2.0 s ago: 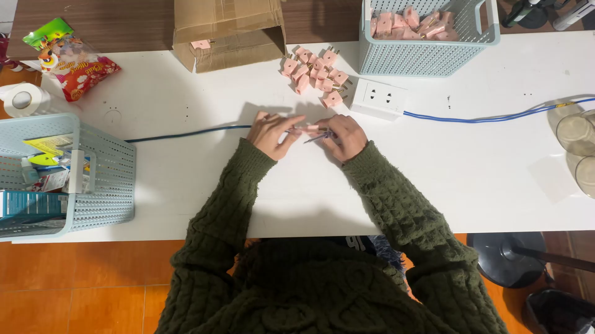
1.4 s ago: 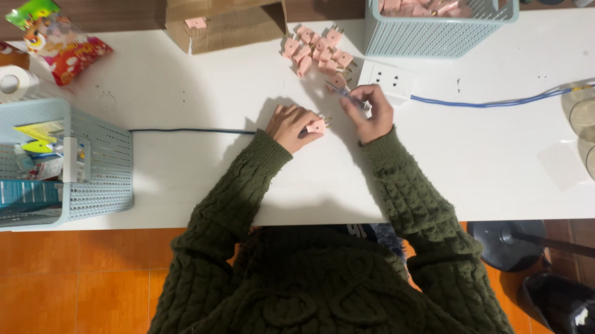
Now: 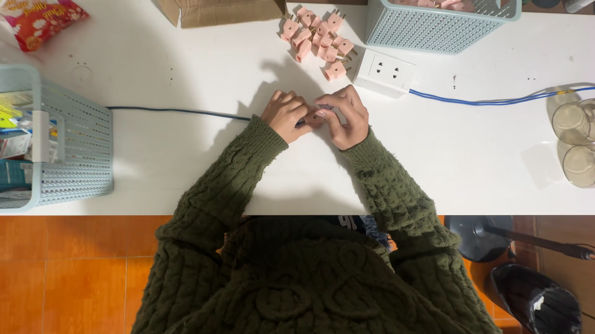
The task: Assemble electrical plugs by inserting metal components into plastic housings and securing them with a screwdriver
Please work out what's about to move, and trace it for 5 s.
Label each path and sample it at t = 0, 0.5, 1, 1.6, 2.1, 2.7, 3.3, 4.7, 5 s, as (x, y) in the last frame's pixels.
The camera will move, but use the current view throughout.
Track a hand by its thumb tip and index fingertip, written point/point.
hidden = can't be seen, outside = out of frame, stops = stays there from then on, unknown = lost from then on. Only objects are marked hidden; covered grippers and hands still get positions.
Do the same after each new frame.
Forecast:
small screwdriver: (324, 109) (324, 110) (326, 109) (325, 108) (324, 109) (328, 106) (328, 107) (329, 105) (352, 97)
right hand: (321, 109)/(317, 99) (320, 113)/(318, 97) (321, 112)/(319, 94) (323, 111)/(322, 94) (322, 112)/(320, 95) (328, 110)/(322, 91) (327, 109)/(322, 92) (327, 108)/(325, 90) (355, 100)/(359, 78)

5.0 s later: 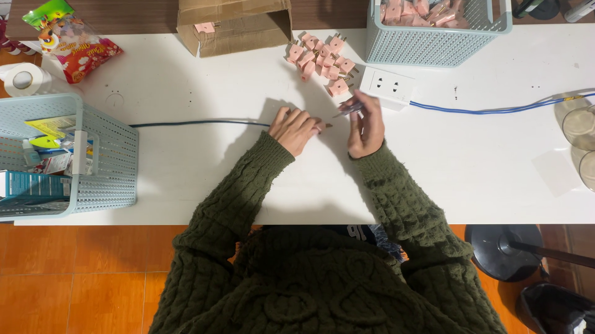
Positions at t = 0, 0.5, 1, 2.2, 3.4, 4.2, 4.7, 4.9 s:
small screwdriver: (351, 109) (356, 119) (345, 129) (353, 123) (358, 99) (353, 120) (343, 125) (343, 129)
pink plug body with metal pins: (318, 126) (309, 118) (283, 103) (315, 135) (318, 135) stops
pink plug cover: (318, 125) (309, 117) (283, 102) (327, 122) (339, 115) stops
dark blue cable: (216, 121) (212, 120) (201, 118) (218, 130) stops
small pink cord clamp: hidden hidden hidden (308, 133) (316, 121) (317, 115) stops
left hand: (318, 131)/(312, 127) (298, 106)/(311, 103) (269, 93)/(284, 88) (315, 144)/(318, 117) (316, 126)/(315, 119) (312, 140)/(310, 133) stops
right hand: (354, 111)/(356, 91) (337, 112)/(332, 112) (317, 131)/(308, 125) (329, 130)/(332, 117) (358, 104)/(352, 85) (326, 118)/(326, 121) (319, 135)/(323, 128) (321, 132)/(320, 130)

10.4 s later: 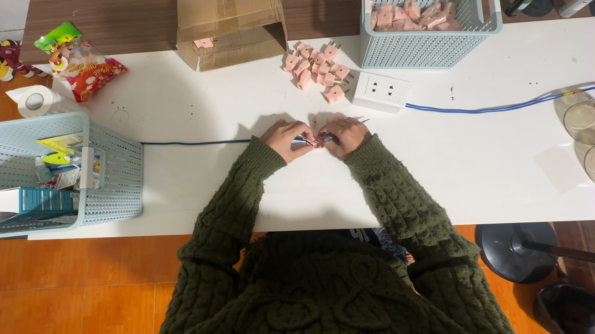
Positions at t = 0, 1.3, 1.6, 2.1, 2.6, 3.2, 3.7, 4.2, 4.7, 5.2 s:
dark blue cable: (218, 142) (219, 142) (220, 142) (220, 141) (219, 142) (220, 142) (219, 142) (218, 141) (215, 141) (203, 138)
left hand: (311, 149)/(309, 139) (311, 149)/(309, 139) (311, 149)/(309, 139) (311, 149)/(309, 139) (311, 149)/(309, 139) (313, 151)/(309, 137) (309, 138)/(308, 135) (306, 136)/(306, 133) (299, 133)/(301, 132) (274, 127)/(279, 124)
right hand: (321, 139)/(322, 133) (323, 139)/(320, 133) (320, 140)/(322, 133) (321, 140)/(323, 133) (322, 139)/(323, 132) (321, 147)/(325, 130) stops

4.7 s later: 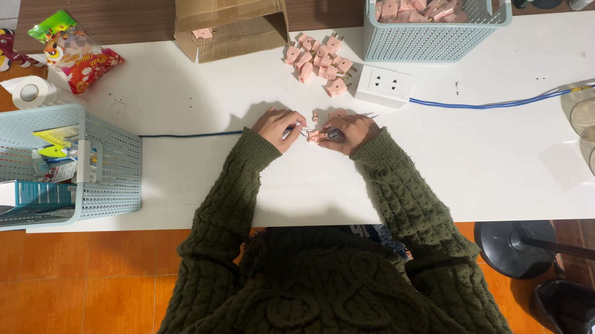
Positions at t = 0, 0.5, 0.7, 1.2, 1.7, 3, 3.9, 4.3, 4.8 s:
small screwdriver: (348, 129) (347, 129) (348, 127) (341, 109) (352, 98) (335, 119) (329, 122) (332, 120) (354, 103)
dark blue cable: (214, 135) (201, 132) (196, 131) (211, 129) stops
small pink cord clamp: (315, 116) (315, 116) (315, 116) (315, 114) (317, 130) hidden hidden hidden (313, 134)
left hand: (300, 128)/(301, 127) (274, 121)/(278, 118) (264, 115)/(271, 113) (315, 120)/(314, 107) (323, 134)/(318, 127) (321, 141)/(314, 134) (321, 139)/(311, 133) (321, 140)/(311, 132) (323, 142)/(320, 125)
right hand: (320, 145)/(327, 129) (320, 143)/(326, 127) (318, 137)/(324, 123) (348, 106)/(334, 100) (346, 101)/(348, 84) (321, 130)/(326, 112) (331, 123)/(324, 108) (335, 121)/(326, 105) (346, 105)/(348, 84)

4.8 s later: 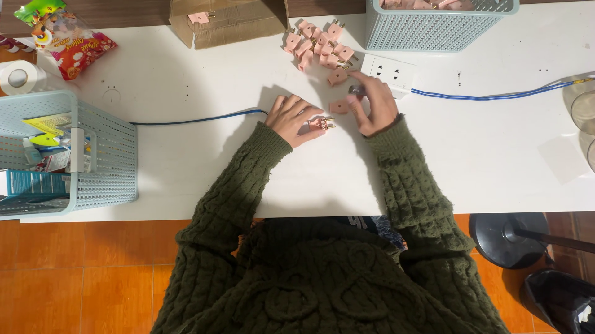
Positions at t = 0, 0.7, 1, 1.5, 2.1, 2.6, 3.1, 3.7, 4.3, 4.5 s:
small screwdriver: (356, 93) (362, 103) (363, 103) (347, 115) stops
pink plug cover: (338, 107) (338, 105) (335, 105) (319, 122) (319, 125) (319, 126) (317, 124) (316, 121) stops
dark blue cable: (206, 119) (193, 120) (195, 117) (206, 113) stops
left hand: (323, 133)/(321, 115) (264, 107)/(261, 109) (263, 101)/(260, 103) (302, 111)/(305, 113) (303, 114)/(296, 113) (317, 125)/(311, 122) (318, 124)/(315, 112) (314, 120)/(317, 108) (315, 118)/(321, 105) (312, 118)/(322, 104)
right hand: (347, 94)/(351, 72) (348, 106)/(349, 87) (336, 106)/(341, 96) (321, 129)/(324, 118) (322, 134)/(326, 118) (318, 135)/(324, 120) (317, 132)/(321, 117) (317, 130)/(321, 113) stops

